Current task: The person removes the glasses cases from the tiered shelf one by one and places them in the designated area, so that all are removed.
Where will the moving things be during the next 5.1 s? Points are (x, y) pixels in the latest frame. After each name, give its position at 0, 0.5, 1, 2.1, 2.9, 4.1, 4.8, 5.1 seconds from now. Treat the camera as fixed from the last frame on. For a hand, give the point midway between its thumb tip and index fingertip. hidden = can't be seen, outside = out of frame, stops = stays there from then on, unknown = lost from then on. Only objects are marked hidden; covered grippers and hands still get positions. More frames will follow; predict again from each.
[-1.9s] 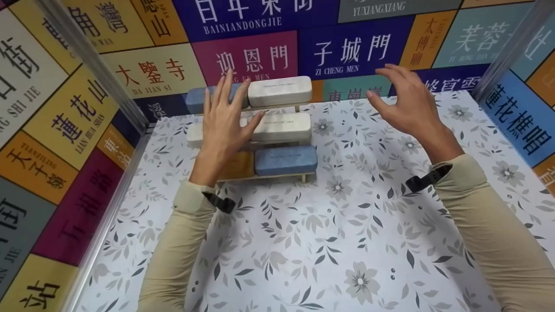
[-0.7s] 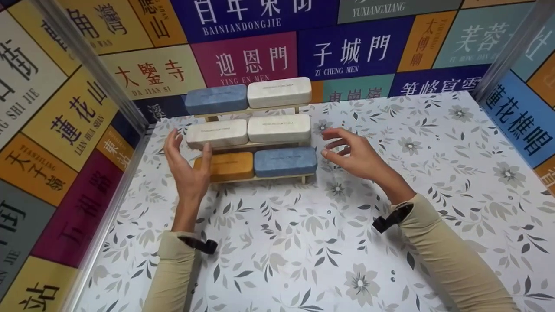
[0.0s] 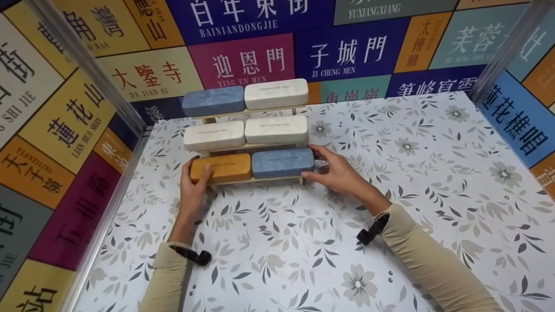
blue glasses case: (283, 162) (283, 162) (285, 161) (306, 158) (337, 129) (345, 135) (335, 135) (334, 134)
left hand: (209, 157) (217, 166) stops
right hand: (310, 156) (308, 156) (309, 158) (331, 153) (364, 125) (371, 129) (358, 128) (357, 128)

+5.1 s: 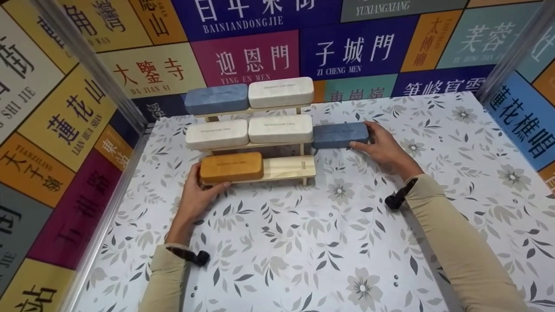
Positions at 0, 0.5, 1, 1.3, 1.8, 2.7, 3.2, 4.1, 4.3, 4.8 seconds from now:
right hand: (362, 128) (361, 125) (363, 121) (361, 113) (339, 117) (285, 157) (275, 157) (260, 161) stops

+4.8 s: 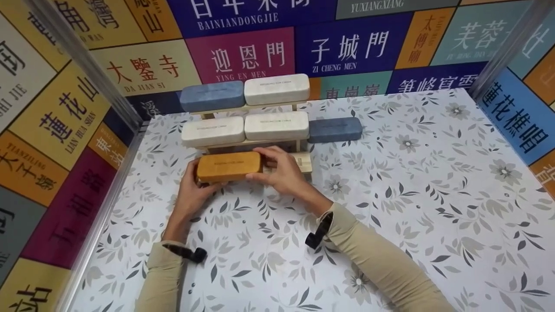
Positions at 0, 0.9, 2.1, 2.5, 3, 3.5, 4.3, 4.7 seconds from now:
orange glasses case: (229, 166) (257, 146) (340, 116) (356, 115) (374, 120) (395, 125) (396, 129) (392, 127)
right hand: (257, 159) (290, 136) (373, 109) (387, 109) (403, 113) (424, 119) (425, 121) (421, 118)

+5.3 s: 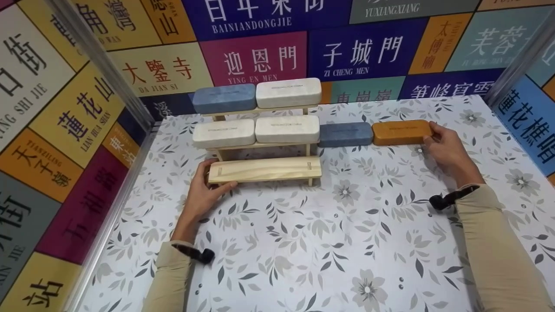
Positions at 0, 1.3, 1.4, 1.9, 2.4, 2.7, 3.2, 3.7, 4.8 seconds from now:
white glasses case: (287, 129) (287, 129) (287, 129) (287, 129) (288, 130) (288, 130) (294, 130) (302, 129) (338, 132)
right hand: (432, 123) (342, 119) (335, 121) (316, 121) (315, 120) (316, 122) (320, 123) (331, 123) (367, 127)

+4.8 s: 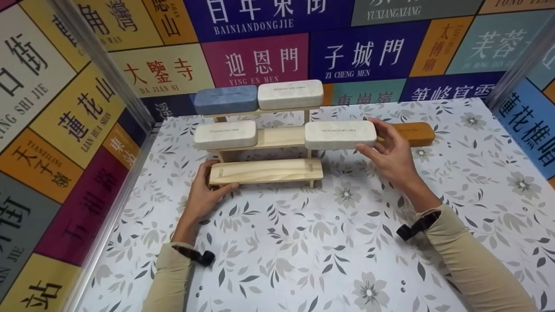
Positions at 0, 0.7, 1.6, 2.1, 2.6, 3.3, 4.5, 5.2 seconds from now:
white glasses case: (340, 134) (356, 134) (352, 151) (352, 155) stops
right hand: (369, 129) (385, 130) (377, 142) (376, 147) (375, 147) (376, 146) (331, 134) (304, 130)

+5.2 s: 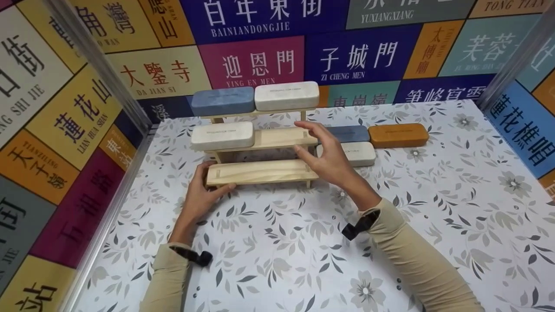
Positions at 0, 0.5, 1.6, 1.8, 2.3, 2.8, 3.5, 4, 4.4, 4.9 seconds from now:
white glasses case: (222, 135) (222, 135) (222, 135) (222, 135) (222, 135) (224, 136) (247, 133) (276, 132) (300, 132) (321, 139)
right hand: (300, 131) (278, 127) (259, 127) (256, 128) (250, 128) (251, 128) (274, 125) (306, 124) (330, 126) (351, 133)

